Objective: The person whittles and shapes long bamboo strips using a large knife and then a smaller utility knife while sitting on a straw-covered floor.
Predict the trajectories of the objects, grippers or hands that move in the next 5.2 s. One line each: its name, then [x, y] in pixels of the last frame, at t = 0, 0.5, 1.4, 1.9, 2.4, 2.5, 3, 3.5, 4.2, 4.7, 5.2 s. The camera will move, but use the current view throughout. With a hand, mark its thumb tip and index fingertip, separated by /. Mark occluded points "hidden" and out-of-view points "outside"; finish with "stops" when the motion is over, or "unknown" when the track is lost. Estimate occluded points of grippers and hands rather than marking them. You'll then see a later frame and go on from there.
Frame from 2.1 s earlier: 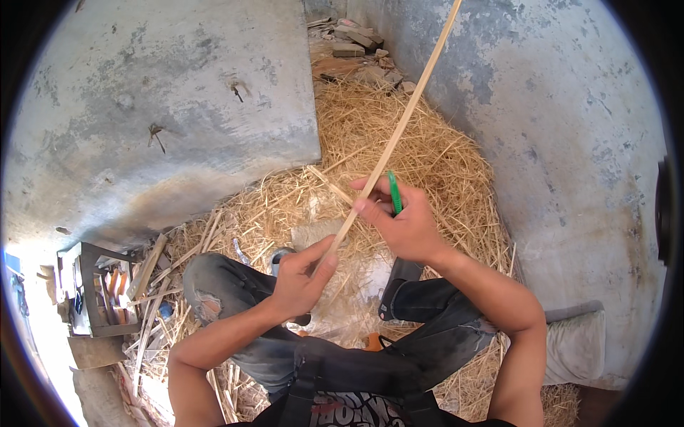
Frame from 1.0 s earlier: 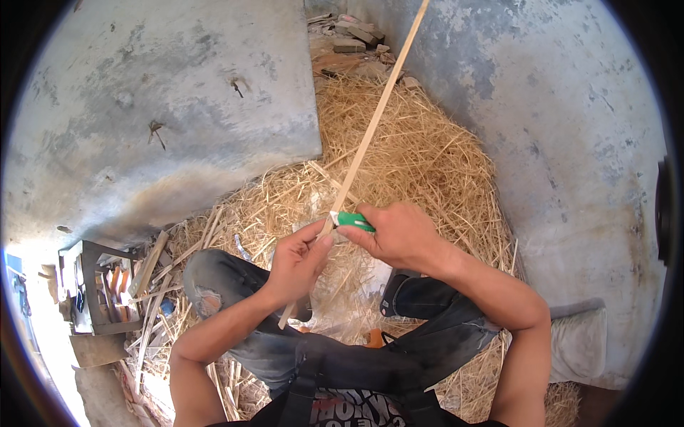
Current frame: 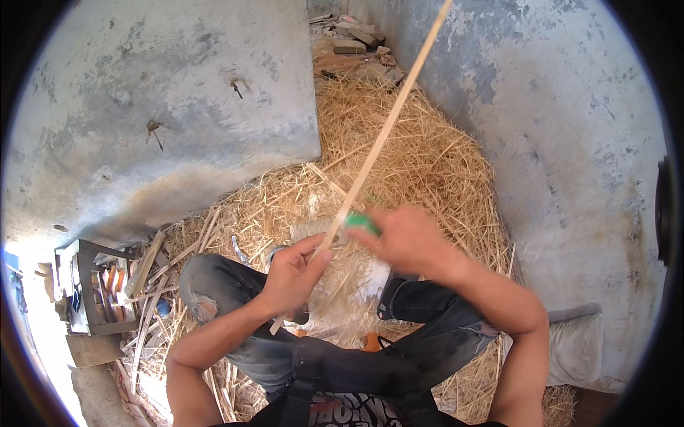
long thin bamboo strip: [391, 122] [406, 121] [454, 162] [435, 143] [421, 139] [420, 137] [394, 130] [383, 129] [401, 130] [412, 146] [446, 197]
green utility knife: [363, 223] [402, 173] [435, 159] [453, 152] [385, 203] [382, 203] [367, 228] [354, 227] [359, 226] [359, 240] hidden
left hand: [327, 256]/[333, 236] [328, 254]/[336, 241] [336, 285]/[340, 266] [337, 275]/[339, 256] [337, 269]/[338, 254] [336, 268]/[337, 254] [331, 253]/[340, 232] [328, 246]/[340, 234] [328, 251]/[338, 235] [329, 261]/[339, 245] [325, 288]/[336, 273]
right hand: [350, 227]/[372, 218] [380, 187]/[394, 188] [515, 130]/[502, 134] [428, 145]/[418, 141] [353, 231]/[361, 207] [351, 233]/[359, 209] [349, 238]/[366, 233] [343, 231]/[367, 230] [346, 232]/[369, 231] [351, 242]/[369, 235] [531, 138]/[517, 154]

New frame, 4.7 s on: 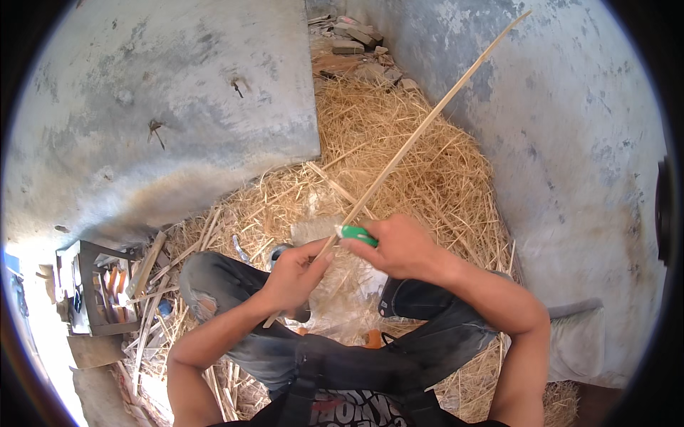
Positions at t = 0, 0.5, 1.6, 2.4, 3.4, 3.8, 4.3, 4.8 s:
long thin bamboo strip: [411, 142] [446, 191] [400, 121] [387, 105] [384, 97] [399, 105] [434, 141] [455, 131]
green utility knife: [360, 235] hidden [376, 207] [377, 185] [389, 208] [359, 228] [458, 125] [438, 185]
left hand: [331, 255]/[340, 240] [327, 283]/[338, 268] [335, 243]/[343, 217] [334, 230]/[341, 205] [319, 241]/[329, 219] [331, 242]/[332, 218] [340, 263]/[344, 242] [331, 268]/[341, 242]
right hand: [353, 236]/[370, 230] [529, 134]/[516, 150] [353, 230]/[370, 205] [358, 198]/[380, 193] [373, 218]/[390, 217] [346, 240]/[372, 231] [452, 129]/[454, 157] [419, 190]/[431, 201]

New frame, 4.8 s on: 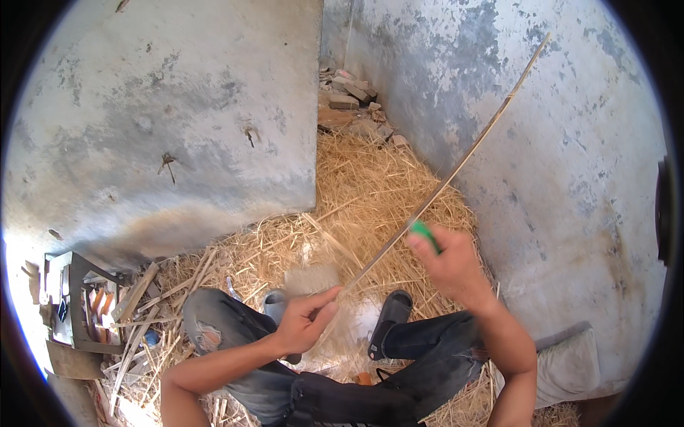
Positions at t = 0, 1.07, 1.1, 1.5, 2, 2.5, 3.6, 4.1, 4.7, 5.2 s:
long thin bamboo strip: [440, 189] [417, 166] [418, 166] [464, 213] [428, 210] [414, 203] [368, 205] [366, 221] [381, 213] [420, 213]
green utility knife: [425, 235] [375, 259] [385, 245] [415, 222] [454, 190] [428, 204] [346, 291] [341, 292] [424, 207] [449, 189]
left hand: [332, 307]/[340, 285] [329, 300]/[336, 278] [329, 300]/[336, 277] [323, 323]/[334, 305] [332, 320]/[346, 305] [337, 308]/[355, 289] [311, 276]/[339, 261] [304, 275]/[338, 269] [324, 292]/[343, 279] [339, 307]/[354, 291]
right hand: [410, 239]/[419, 248] [368, 264]/[390, 263] [375, 250]/[396, 253] [552, 126]/[536, 144] [422, 191]/[419, 194] [405, 202]/[398, 212] [336, 300]/[357, 295] [337, 287]/[355, 286] [405, 206]/[399, 218] [423, 190]/[415, 201]

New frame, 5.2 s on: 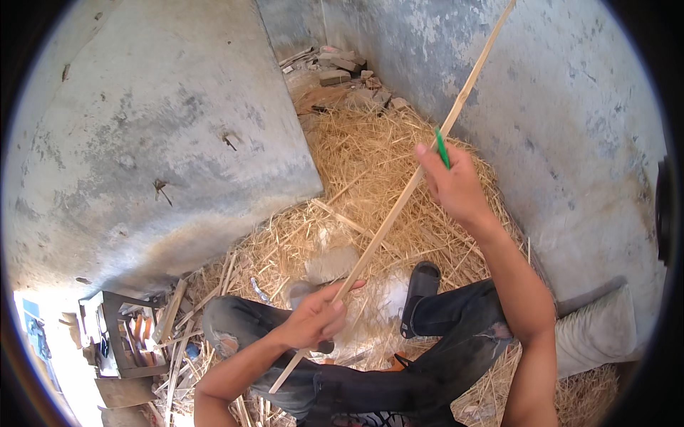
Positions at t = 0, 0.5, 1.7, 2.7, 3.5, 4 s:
long thin bamboo strip: [413, 185] [375, 176] [419, 194] [359, 176] [352, 179] [391, 191]
green utility knife: [442, 151] [368, 244] [488, 148] [346, 274] [353, 233] [466, 133]
left hand: [340, 303]/[358, 281] [335, 289]/[348, 264] [338, 306]/[357, 287] [318, 287]/[327, 255] [317, 285]/[322, 256] [328, 304]/[342, 277]
right hand: [409, 159]/[407, 171] [352, 256]/[380, 256] [479, 119]/[468, 143] [336, 284]/[365, 276] [350, 232]/[370, 223] [451, 125]/[440, 140]

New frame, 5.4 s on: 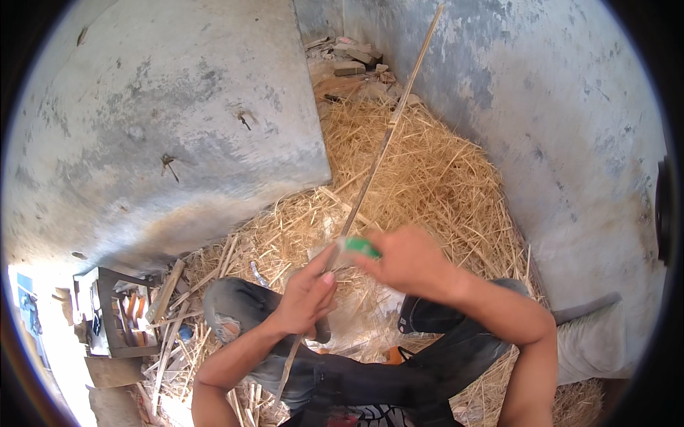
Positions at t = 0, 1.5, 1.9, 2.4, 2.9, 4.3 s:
long thin bamboo strip: [368, 179] [408, 195] [411, 204] [409, 210] [410, 208] [480, 199]
green utility knife: [362, 248] [448, 158] [451, 165] [452, 168] [449, 170] [549, 138]
left hand: [332, 277]/[338, 246] [337, 280]/[356, 244] outside/[520, 378] unknown
right hand: [352, 248]/[379, 246] [424, 153]/[428, 177] [424, 159]/[426, 181] [426, 163]/[432, 187] [421, 165]/[426, 189] [541, 114]/[524, 122]

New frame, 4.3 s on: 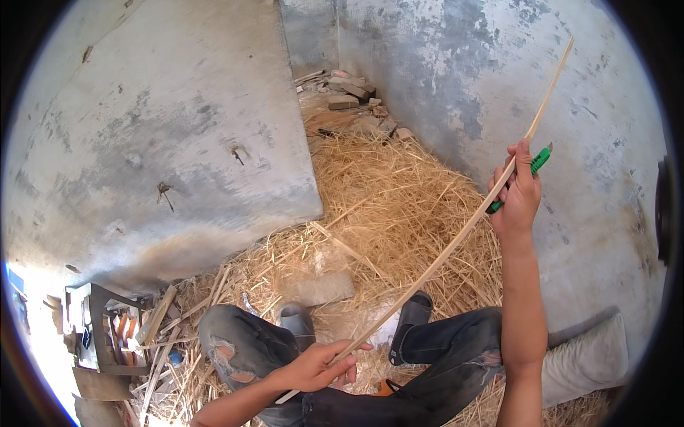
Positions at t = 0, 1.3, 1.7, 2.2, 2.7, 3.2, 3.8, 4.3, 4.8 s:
long thin bamboo strip: [462, 235] [411, 179] [400, 179] [389, 184] [382, 181] [427, 184] [416, 180] [404, 180] [398, 171]
green utility knife: [531, 168] [412, 216] [380, 249] [388, 226] [350, 289] [420, 215] [408, 219] [397, 214] [360, 268]
left hand: [354, 360]/[368, 343] [337, 306]/[351, 285] [334, 302]/[352, 284] [329, 298]/[349, 279] [327, 296]/[349, 278] [348, 310]/[359, 284] [350, 314]/[350, 284] [345, 312]/[345, 282] [343, 307]/[341, 276]
right hand: [523, 144]/[506, 153] [397, 221]/[402, 223] [374, 250]/[385, 248] [365, 246]/[376, 243] [342, 289]/[354, 281] [389, 221]/[393, 225] [406, 220]/[421, 234] [392, 223]/[407, 233] [363, 265]/[380, 267]

